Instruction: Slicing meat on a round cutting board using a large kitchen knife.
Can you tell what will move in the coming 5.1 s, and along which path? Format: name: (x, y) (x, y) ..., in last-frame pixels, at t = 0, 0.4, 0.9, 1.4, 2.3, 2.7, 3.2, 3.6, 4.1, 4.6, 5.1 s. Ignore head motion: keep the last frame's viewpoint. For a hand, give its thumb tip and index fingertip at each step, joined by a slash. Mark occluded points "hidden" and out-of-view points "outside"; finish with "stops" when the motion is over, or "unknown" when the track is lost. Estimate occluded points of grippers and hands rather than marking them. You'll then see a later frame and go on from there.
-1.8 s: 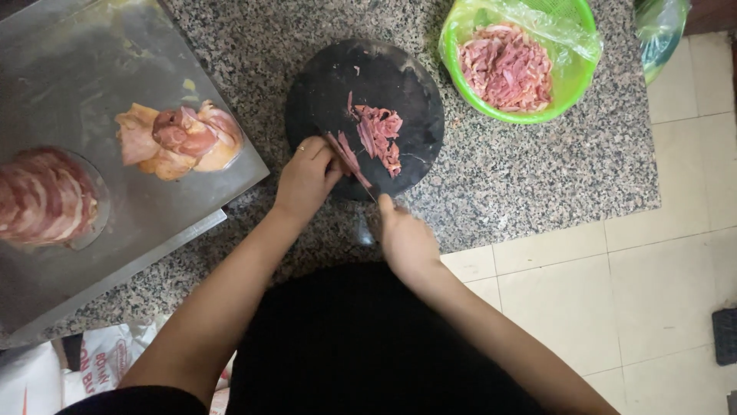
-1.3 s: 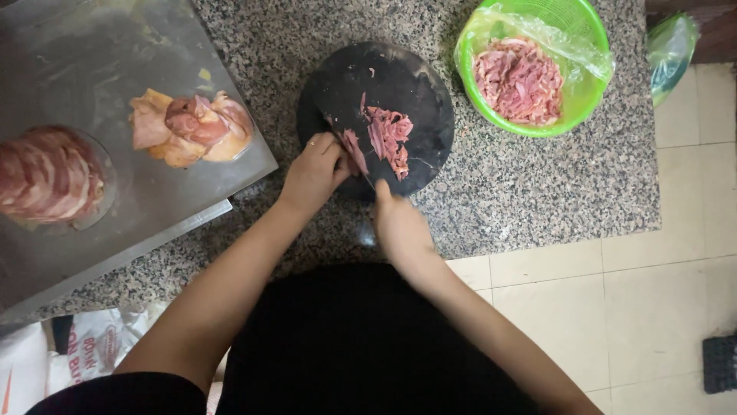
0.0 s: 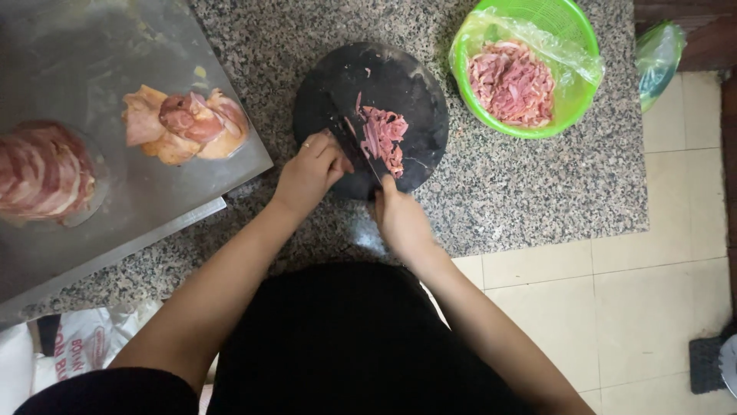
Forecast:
large kitchen knife: (364, 157) (367, 184) (353, 168) (377, 167) (362, 174) (358, 168) (336, 135) (370, 158) (361, 177) (351, 158) (343, 134)
small piece of pink meat: (347, 164) (349, 162) (345, 162) (341, 160) (345, 159) (342, 159) (337, 151) (337, 151) (336, 151) (337, 148) (339, 144)
left hand: (343, 158)/(336, 164) (343, 162)/(334, 164) (343, 164)/(335, 164) (336, 157)/(342, 152) (335, 156)/(328, 151) (337, 159)/(330, 152) (335, 152)/(327, 154) (336, 151)/(329, 152) (331, 147)/(332, 152) (332, 147)/(331, 147) (334, 143)/(331, 142)
right hand: (381, 197)/(384, 189) (394, 222)/(390, 213) (379, 205)/(374, 190) (387, 206)/(392, 201) (383, 216)/(384, 204) (376, 210)/(379, 197) (352, 168)/(352, 148) (381, 197)/(389, 194) (372, 213)/(381, 209) (364, 200)/(370, 189) (358, 170)/(363, 160)

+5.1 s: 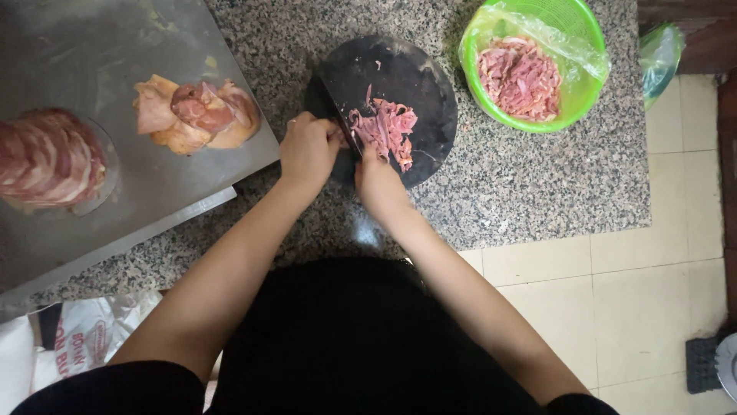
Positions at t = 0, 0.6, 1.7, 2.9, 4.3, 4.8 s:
large kitchen knife: (346, 129) (358, 166) (368, 140) (390, 156) (407, 113) (422, 182)
pile of pink meat strips: (387, 130) (387, 130) (387, 130) (381, 134) (374, 145) (368, 144)
left hand: (337, 138)/(334, 137) (332, 139)/(324, 140) (325, 140)/(326, 131) (360, 163)/(369, 156) (357, 119)/(327, 77) (368, 143)/(368, 115)
right hand: (360, 165)/(365, 155) (373, 201)/(381, 199) (379, 179)/(386, 178) (398, 186)/(408, 181) (421, 162)/(419, 141) (442, 226)/(441, 199)

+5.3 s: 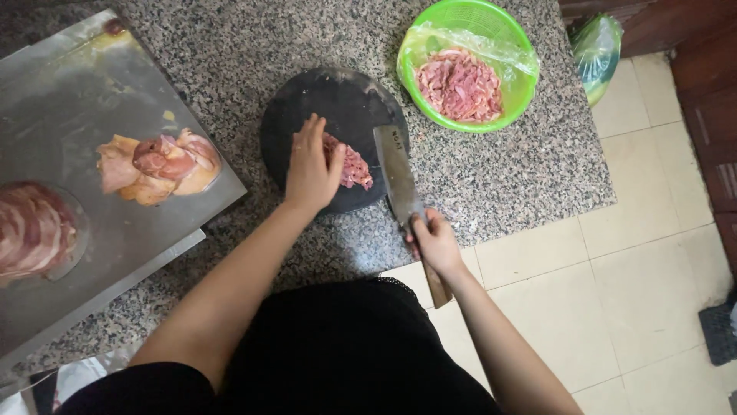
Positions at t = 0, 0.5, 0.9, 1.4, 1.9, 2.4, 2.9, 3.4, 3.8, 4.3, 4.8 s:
large kitchen knife: (403, 196) (371, 207) (415, 187) (583, 163) (535, 146) (546, 128) (595, 178) (565, 159) (474, 150) (381, 167) (392, 210)
pile of pink meat strips: (349, 165) (351, 161) (404, 135) (481, 88) hidden hidden hidden hidden hidden hidden hidden
raw meat piece with skin: (164, 159) (164, 159) (164, 159) (164, 159) (164, 159) (164, 159) (164, 159) (164, 159) (164, 159) (200, 144) (242, 105)
left hand: (343, 148)/(323, 120) (367, 154)/(344, 131) (413, 122)/(409, 107) (517, 100)/(512, 90) (436, 72)/(438, 62) (431, 138)/(429, 122) (458, 156)/(447, 149) (450, 117)/(451, 105) (298, 162)/(300, 150) (208, 170)/(205, 144) (221, 103)/(225, 95)
right hand: (415, 218)/(409, 221) (369, 221)/(364, 224) (415, 204)/(408, 210) (585, 187)/(574, 185) (542, 170)/(533, 172) (549, 161)/(541, 160) (595, 204)/(584, 202) (565, 187)/(555, 189) (476, 180)/(476, 178) (387, 196)/(387, 189) (390, 243)/(394, 235)

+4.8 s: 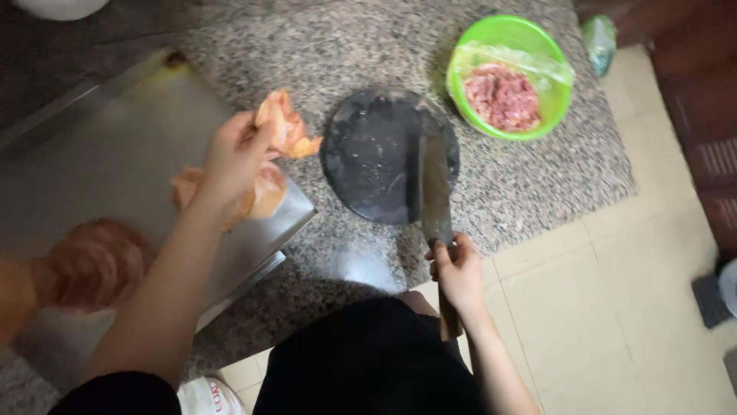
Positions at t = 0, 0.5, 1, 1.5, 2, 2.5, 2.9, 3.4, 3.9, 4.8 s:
large kitchen knife: (436, 213) (460, 202) (452, 190) (445, 190) (443, 189) (416, 200) (420, 204) (392, 166) (388, 158) (405, 181)
raw meat piece with skin: (284, 127) (369, 166) (373, 169) (377, 171) (388, 169) (395, 170) (400, 171) stops
left hand: (271, 128)/(270, 119) (338, 184)/(355, 174) (367, 171)/(365, 153) (355, 181)/(368, 174) (383, 185)/(389, 175) (394, 180)/(394, 174) (394, 176)/(395, 172) (398, 177)/(395, 178) stops
right hand: (439, 245)/(440, 237) (451, 241)/(461, 221) (444, 234)/(450, 215) (438, 235)/(444, 215) (441, 236)/(444, 215) (439, 242)/(433, 215) (443, 251)/(436, 223) (417, 210)/(409, 187) (414, 202)/(406, 181) (435, 223)/(425, 200)

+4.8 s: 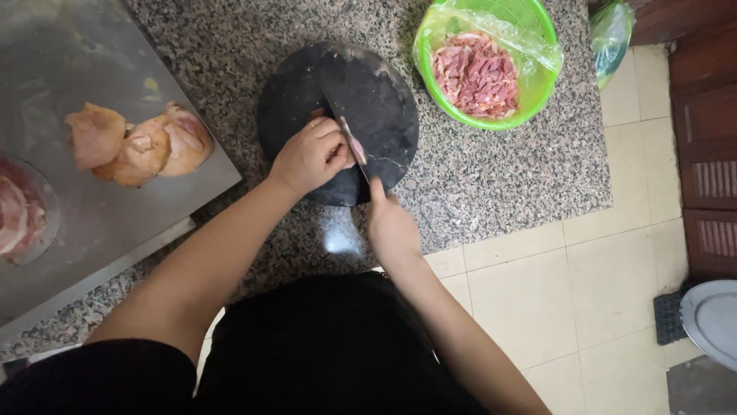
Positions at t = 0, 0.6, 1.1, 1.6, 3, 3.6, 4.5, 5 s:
large kitchen knife: (358, 158) (368, 158) (362, 177) (360, 168) (344, 137) (362, 180) (365, 165) (339, 146)
left hand: (347, 150)/(343, 151) (344, 150)/(342, 150) (343, 149)/(341, 150) (342, 151)/(340, 152) (338, 153)/(337, 152) (337, 151)/(338, 150) stops
right hand: (380, 210)/(377, 183) (383, 201)/(384, 184) (384, 224)/(382, 200) (380, 214)/(378, 189) (365, 186)/(362, 161) (382, 230)/(380, 208) (376, 210)/(380, 189) (361, 198)/(359, 176)

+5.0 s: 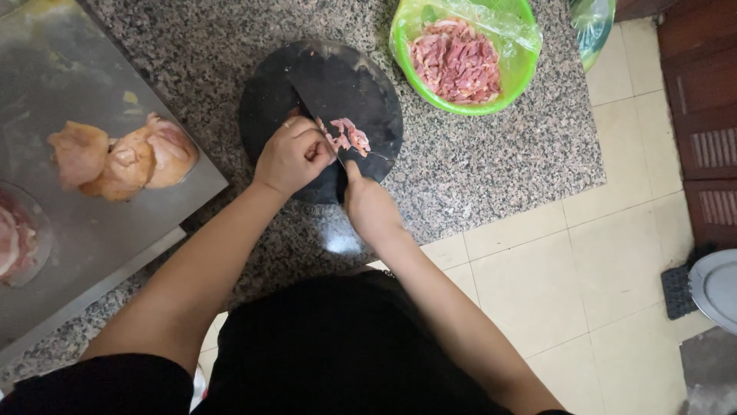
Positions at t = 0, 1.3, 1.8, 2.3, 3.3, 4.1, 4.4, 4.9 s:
large kitchen knife: (328, 141) (358, 191) (361, 171) (352, 181) (344, 180) (344, 176) (328, 158) (352, 177)
raw meat piece with skin: (316, 139) (302, 151) (305, 148) (309, 149) (316, 146) stops
left hand: (321, 146)/(323, 147) (305, 163)/(298, 144) (307, 162)/(303, 150) (309, 170)/(304, 147) (323, 158)/(317, 153) (321, 164)/(317, 156) (319, 165)/(314, 160) (323, 162)/(319, 154)
right hand: (354, 190)/(351, 170) (374, 228)/(372, 212) (377, 219)/(379, 203) (372, 226)/(370, 210) (368, 230)/(365, 204) (369, 221)/(365, 198) (361, 207)/(353, 181) (372, 220)/(373, 201)

